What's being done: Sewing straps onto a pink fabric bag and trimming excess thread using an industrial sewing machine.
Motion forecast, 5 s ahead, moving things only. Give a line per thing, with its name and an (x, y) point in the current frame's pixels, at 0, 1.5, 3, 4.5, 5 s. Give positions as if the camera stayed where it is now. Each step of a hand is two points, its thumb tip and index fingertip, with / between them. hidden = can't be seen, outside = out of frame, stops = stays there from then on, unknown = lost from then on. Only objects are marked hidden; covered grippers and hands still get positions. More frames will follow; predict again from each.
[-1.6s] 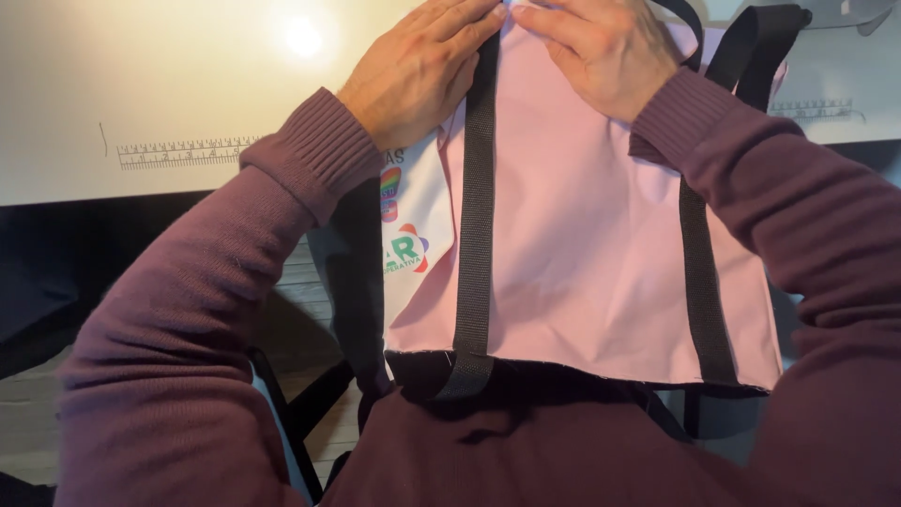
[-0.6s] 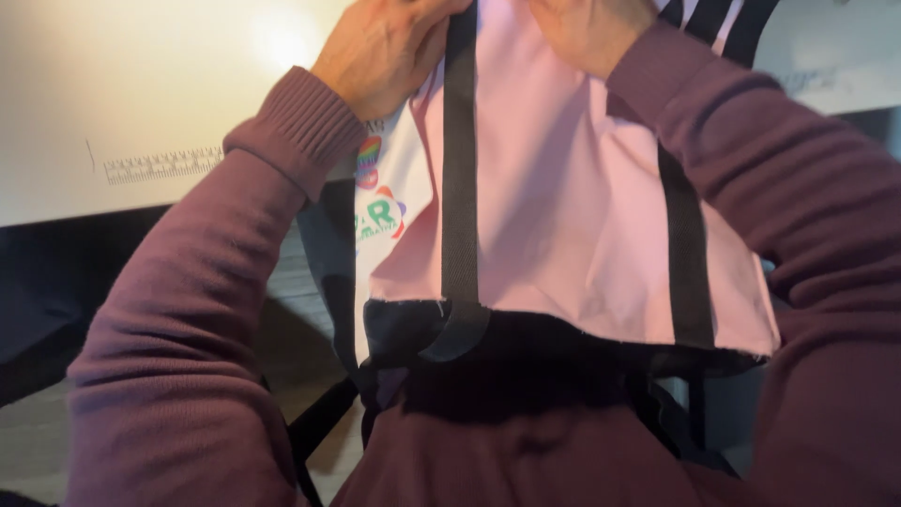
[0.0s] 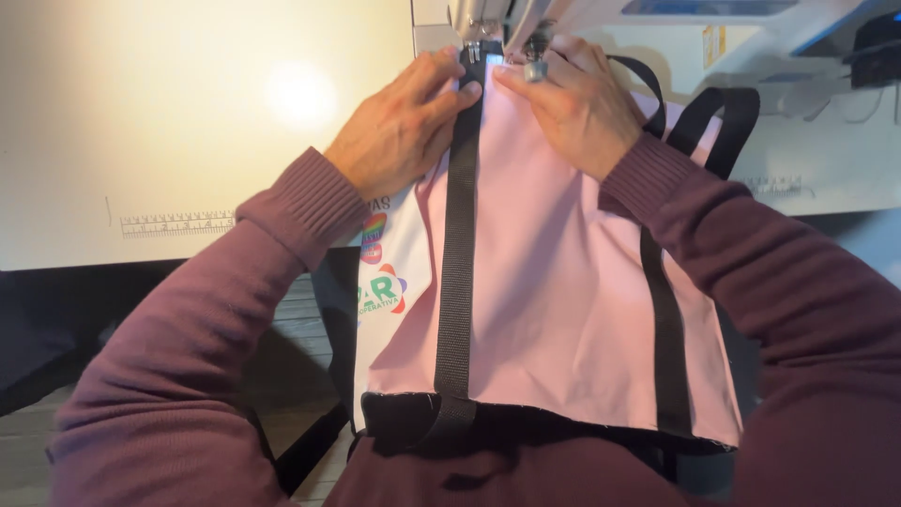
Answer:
left hand: (452, 117)/(473, 87) (441, 109)/(459, 72) (406, 92)/(377, 95) (412, 230)/(465, 143) (414, 243)/(469, 154)
right hand: (532, 93)/(504, 76) (524, 85)/(494, 74) (484, 234)/(492, 147) (517, 258)/(502, 153) (505, 233)/(484, 160)

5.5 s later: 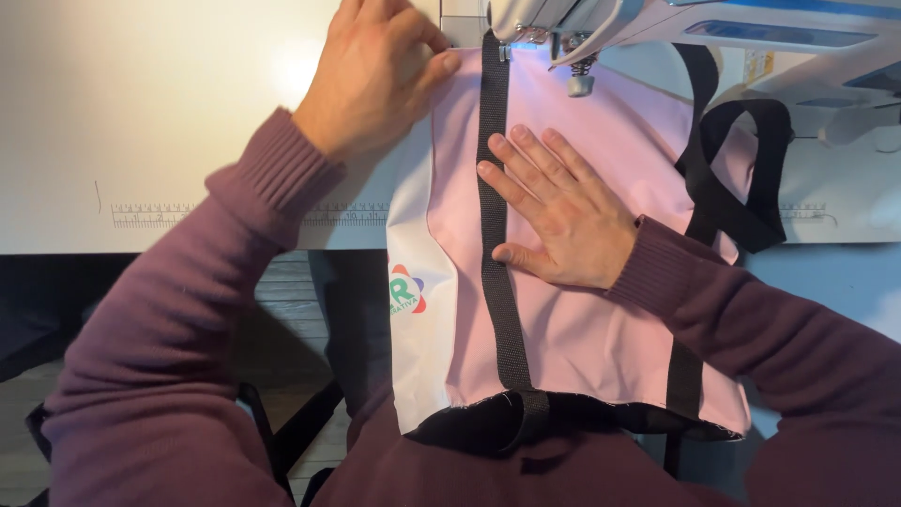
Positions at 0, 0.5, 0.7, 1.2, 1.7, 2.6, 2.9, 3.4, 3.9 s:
pink fabric bag with black straps: (566, 246) (564, 245) (568, 251) (563, 239) (562, 255) (572, 262) (571, 262) stops
left hand: (442, 55)/(427, 29) (457, 69)/(439, 58) (469, 116)/(468, 79) (485, 163)/(493, 93) (490, 177)/(494, 101) (490, 184)/(492, 108) (491, 180)/(495, 104) stops
right hand: (493, 253)/(485, 165) (493, 256)/(485, 166) (495, 260)/(487, 168) (503, 267)/(491, 172) (545, 259)/(528, 176) (614, 257)/(597, 186) (851, 189)/(882, 159) (795, 193)/(841, 145) (802, 186)/(811, 142)

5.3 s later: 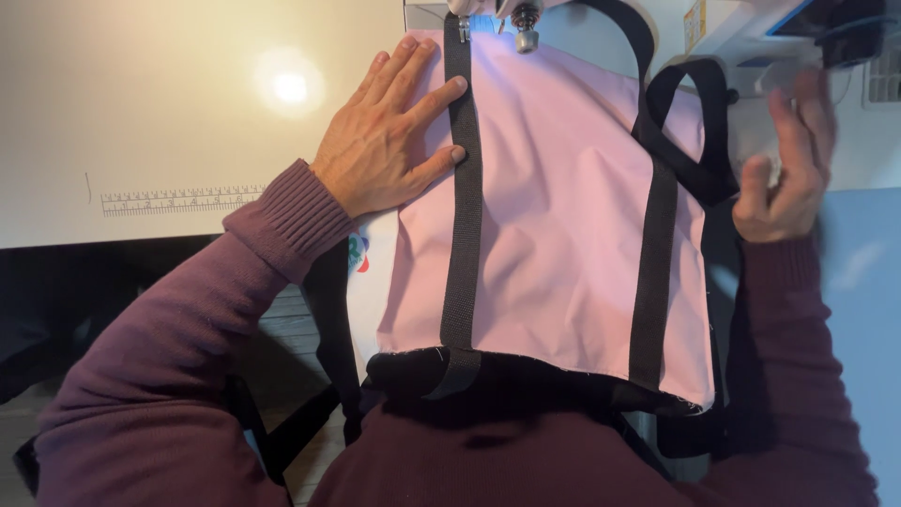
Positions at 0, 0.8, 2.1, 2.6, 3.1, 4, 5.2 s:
pink fabric bag with black straps: (532, 228) (532, 231) (546, 260) (584, 242) (593, 197) (551, 211) (582, 211)
left hand: (458, 151)/(456, 78) (452, 154)/(454, 81) (391, 333)/(389, 317) (405, 149)/(437, 113) (444, 187)/(488, 152) (423, 197)/(462, 171) (447, 218)/(474, 166)
right hand: (754, 153)/(760, 100) (505, 237)/(492, 152) (696, 379)/(687, 334) (896, 263)/(843, 240) unknown

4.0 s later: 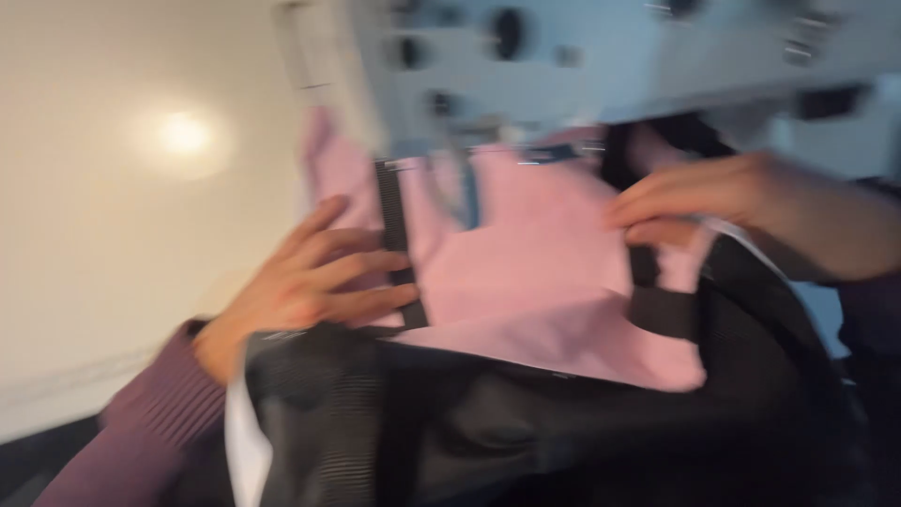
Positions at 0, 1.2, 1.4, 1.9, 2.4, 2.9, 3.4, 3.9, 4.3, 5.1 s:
pink fabric bag with black straps: (521, 324) (553, 325) (555, 322) (531, 322) (543, 315) (557, 314) (533, 312) (534, 312) (544, 316) (551, 324)
left hand: (380, 331)/(418, 298) (411, 355)/(431, 284) (412, 356)/(433, 285) (408, 355)/(432, 281) (413, 358)/(428, 280) (410, 354)/(431, 280) (417, 358)/(429, 277) (418, 358)/(431, 278) (401, 342)/(430, 280) (412, 352)/(428, 286)
right hand: (640, 278)/(609, 261) (690, 161)/(720, 164) (660, 225)/(690, 176) (635, 260)/(627, 219) (637, 192)/(685, 145) (719, 155)/(733, 145) (637, 288)/(610, 250) (619, 261)/(627, 214) (633, 261)/(620, 211) (663, 177)/(649, 113)

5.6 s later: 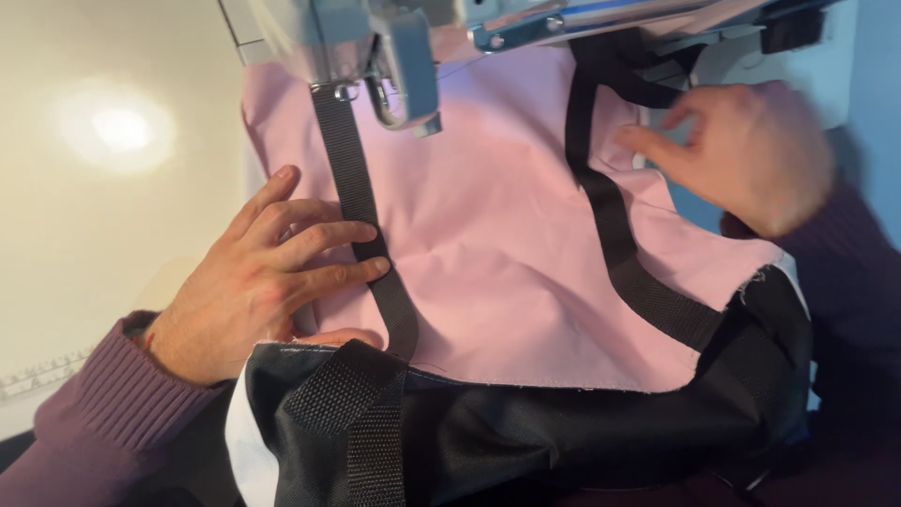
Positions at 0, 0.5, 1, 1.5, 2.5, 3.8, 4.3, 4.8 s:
pink fabric bag with black straps: (514, 289) (516, 295) (519, 301) (512, 296) (504, 292) (493, 276) (488, 277) (489, 285)
left hand: (368, 344)/(377, 269) (359, 341)/(381, 266) (351, 325)/(381, 268) (350, 331)/(381, 268) (358, 342)/(380, 262) (334, 307)/(381, 268) (328, 311)/(384, 278) (337, 302)/(365, 272)
right hand: (628, 129)/(680, 126) (612, 150)/(642, 152) (688, 113)/(689, 129) (676, 117)/(688, 111) (592, 229)/(616, 195) (465, 214)/(415, 167) (400, 227)/(357, 183) (413, 247)/(360, 188)

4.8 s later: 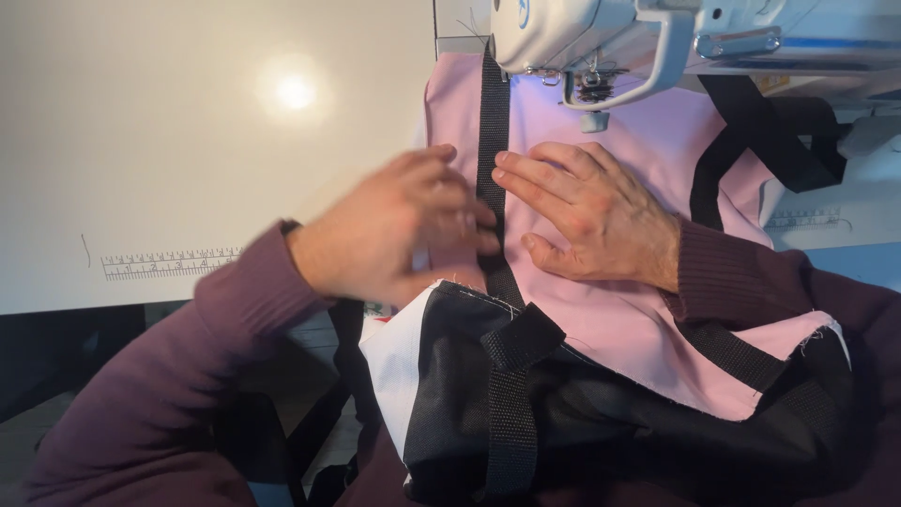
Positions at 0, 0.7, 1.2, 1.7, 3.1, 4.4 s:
pink fabric bag with black straps: (598, 282) (597, 284) (595, 289) (604, 288) (595, 267) (592, 254)
left hand: (458, 261)/(490, 240) (489, 71)/(473, 48) (484, 77)/(471, 70) (473, 67)/(461, 60) (465, 31)/(468, 10) (469, 22)/outside
right hand: (530, 234)/(502, 170) (544, 236)/(508, 170) (541, 245)/(508, 178) (558, 244)/(511, 180) (554, 215)/(509, 141) (553, 192)/(507, 116)

